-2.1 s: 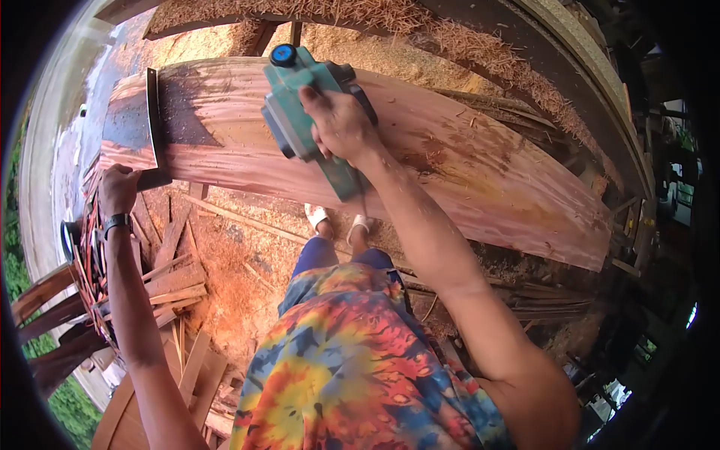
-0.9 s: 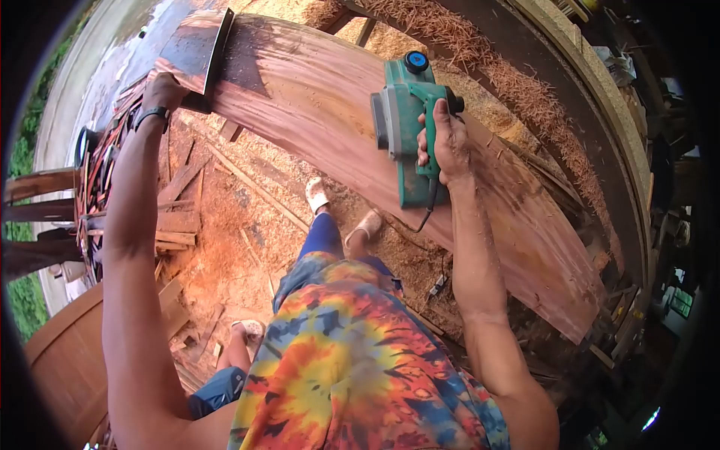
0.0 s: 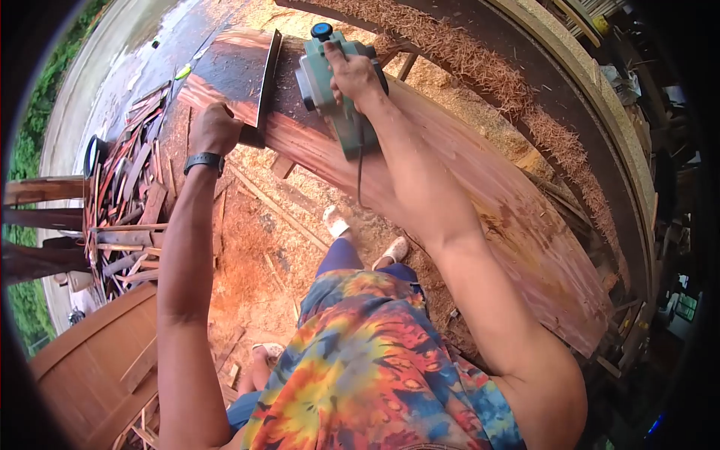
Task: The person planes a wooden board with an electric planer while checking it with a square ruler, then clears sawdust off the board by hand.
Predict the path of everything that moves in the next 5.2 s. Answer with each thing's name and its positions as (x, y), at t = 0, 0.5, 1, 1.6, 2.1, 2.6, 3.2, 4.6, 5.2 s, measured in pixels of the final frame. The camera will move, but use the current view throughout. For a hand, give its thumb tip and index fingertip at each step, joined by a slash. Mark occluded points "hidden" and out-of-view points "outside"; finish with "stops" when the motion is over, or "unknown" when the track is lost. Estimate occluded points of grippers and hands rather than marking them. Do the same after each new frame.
green electric planer: (338, 83) (387, 209) (358, 123) (383, 182) (396, 181) (376, 120) (319, 146) (271, 52) (337, 188)
metal L-shaped square ruler: (266, 97) (221, 83) stops
left hand: (235, 118)/(227, 116) (196, 99)/(187, 98) stops
right hand: (325, 45)/(330, 73) (397, 240)/(394, 243) (368, 117)/(368, 142) (391, 200)/(389, 207) (403, 206)/(399, 210) (392, 96)/(384, 120) (319, 150)/(324, 164) (250, 26)/(265, 47) (335, 215)/(348, 217)

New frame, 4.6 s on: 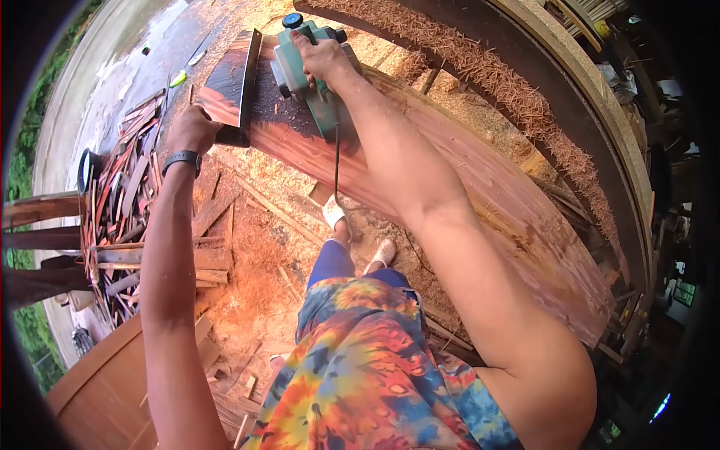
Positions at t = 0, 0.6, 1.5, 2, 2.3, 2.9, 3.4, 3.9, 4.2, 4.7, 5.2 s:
green electric planer: (313, 70) (402, 228) (391, 192) (376, 163) (332, 76) (416, 226) (354, 95) (338, 217) (288, 129) (259, 75) (325, 165)
metal L-shaped square ruler: (246, 97) (247, 98) (247, 98) (248, 95) (247, 97) (248, 97) (246, 97) (243, 99) (239, 93) (201, 90) (204, 92)
left hand: (218, 122)/(205, 121) (216, 123)/(204, 123) (217, 123)/(204, 121) (216, 123)/(206, 119) (214, 125)/(204, 122) (217, 124)/(203, 124) (215, 124)/(206, 121) (208, 120)/(204, 119) (211, 123)/(207, 123) (181, 113)/(176, 115) (179, 117)/(173, 119)
right hand: (288, 38)/(304, 63) (407, 258)/(409, 253) (403, 200)/(399, 209) (387, 166)/(385, 179) (321, 36)/(327, 65) (438, 260)/(426, 258) (360, 60)/(362, 87) (344, 237)/(347, 241) (287, 124)/(303, 149) (254, 48)/(270, 75) (336, 183)/(344, 199)

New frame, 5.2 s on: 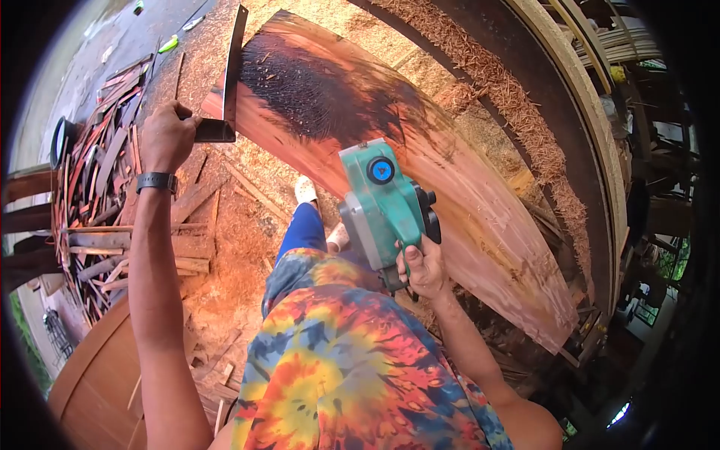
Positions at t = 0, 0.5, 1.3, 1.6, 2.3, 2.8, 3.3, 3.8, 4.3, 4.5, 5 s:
green electric planer: (387, 214) (303, 44) (360, 135) (321, 51) (406, 177) (366, 137) (340, 169) (294, 67) (282, 121) (258, 50) (270, 133)
metal L-shaped square ruler: (232, 85) (231, 83) (232, 80) (232, 78) (234, 80) (234, 84) (231, 81) (220, 81) (208, 83) (203, 88) (182, 222)
left hand: (195, 116)/(186, 115) (197, 117)/(188, 117) (195, 117)/(186, 118) (197, 117)/(187, 116) (198, 116)/(189, 118) (202, 112)/(191, 111) (203, 112)/(194, 112) (197, 117)/(191, 116) (191, 119)/(187, 121) (181, 128)/(179, 128) (188, 249)/(186, 250)
right hand: (411, 246)/(397, 245) (292, 9)/(300, 40) (372, 139)/(370, 161) (309, 16)/(317, 47) (431, 198)/(413, 208) (379, 120)/(366, 146) (352, 182)/(345, 193) (292, 25)/(296, 61) (288, 115)/(295, 141) (252, 9)/(262, 42) (259, 120)/(270, 139)

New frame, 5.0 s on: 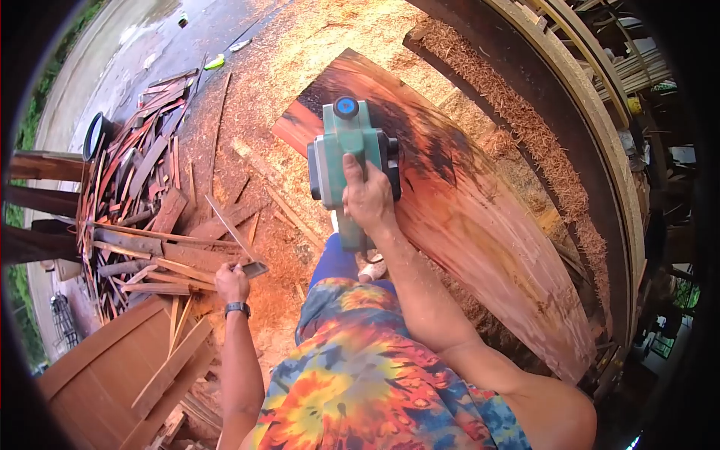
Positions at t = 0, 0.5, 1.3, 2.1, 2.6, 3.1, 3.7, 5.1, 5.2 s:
green electric planer: (351, 164) (331, 72) (313, 69) (309, 72) (263, 105) (301, 65) (285, 142) (336, 74) (334, 79)
metal L-shaped square ruler: (234, 236) (245, 240) (222, 189) (204, 173) (200, 166) (214, 157) (204, 170) (258, 63) (269, 65)
left hand: (237, 264)/(234, 264) (234, 263)/(232, 264) (206, 215)/(207, 217) (185, 190)/(183, 193) (182, 181)/(181, 183) (191, 169)/(190, 173) (186, 179)/(182, 183) (213, 85)/(216, 81) (216, 90)/(219, 85)
right hand: (347, 152)/(347, 170) (333, 31)/(331, 60) (321, 34)/(316, 62) (316, 45)/(311, 70) (266, 101)/(261, 120) (318, 35)/(309, 62) (290, 151)/(284, 165) (356, 44)/(346, 70) (354, 49)/(346, 74)

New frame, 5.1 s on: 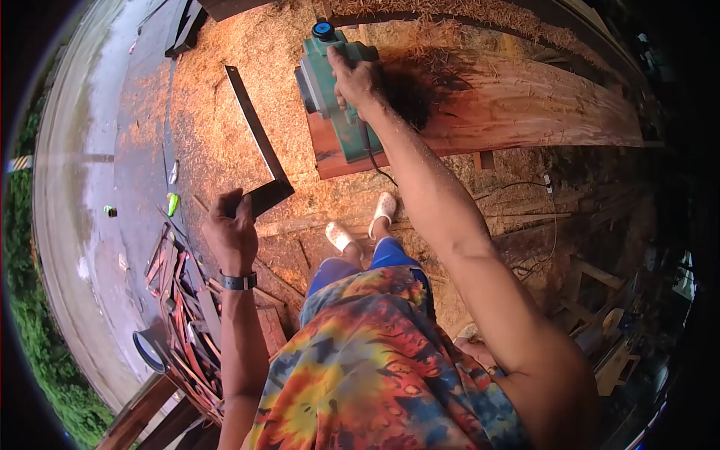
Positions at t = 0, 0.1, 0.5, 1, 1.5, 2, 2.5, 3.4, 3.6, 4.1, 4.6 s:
green electric planer: (335, 88) (342, 92) (417, 156) (429, 154) (385, 172) (315, 125) (306, 127) (303, 111) (325, 179) (295, 94) (358, 162)
metal L-shaped square ruler: (261, 142) (277, 132) (319, 129) (325, 118) (277, 146) (252, 244) (253, 252) (255, 255) (256, 266) (253, 244) (264, 257)
left hand: (244, 197)/(239, 193) (257, 196)/(251, 191) (297, 172)/(292, 169) (295, 163)/(289, 162) (254, 199)/(250, 199) (245, 270)/(243, 271) (249, 282)/(247, 282) (248, 285)/(249, 286) (251, 289)/(249, 290) (249, 276)/(248, 277) (260, 286)/(259, 287)
right hand: (328, 52)/(336, 79) (335, 55)/(342, 81) (442, 147)/(421, 154) (436, 171)/(427, 177) (383, 204)/(385, 207) (312, 114)/(320, 140) (303, 105)/(310, 132) (294, 77)/(301, 103) (328, 182)/(330, 197) (282, 60)/(293, 91) (376, 158)/(373, 178)

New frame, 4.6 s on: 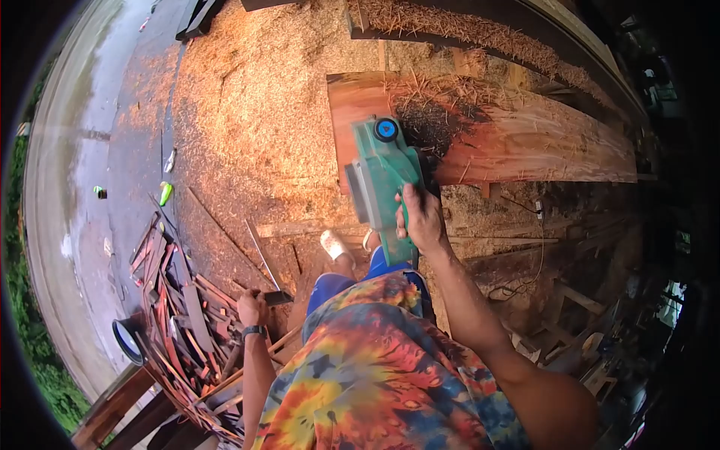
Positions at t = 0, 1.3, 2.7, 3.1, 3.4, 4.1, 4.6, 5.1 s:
green electric planer: (387, 186) (391, 177) (347, 82) (444, 169) (480, 185) (458, 192) (420, 94) (449, 175)
metal L-shaped square ruler: (267, 263) (267, 240) (277, 179) (340, 142) (369, 130) (369, 129) (363, 131) (356, 125)
left hand: (261, 292)/(258, 293) (259, 273)/(256, 273) (260, 250)/(255, 245) (314, 201)/(310, 197) (341, 180)/(337, 173) (344, 178)/(338, 177) stops
right hand: (407, 185)/(398, 201) (408, 171)/(397, 189) (329, 53)/(340, 75) (447, 176)/(444, 173) (493, 194)/(482, 203) (467, 222)/(455, 224) (418, 64)/(405, 88) (458, 192)/(448, 200)

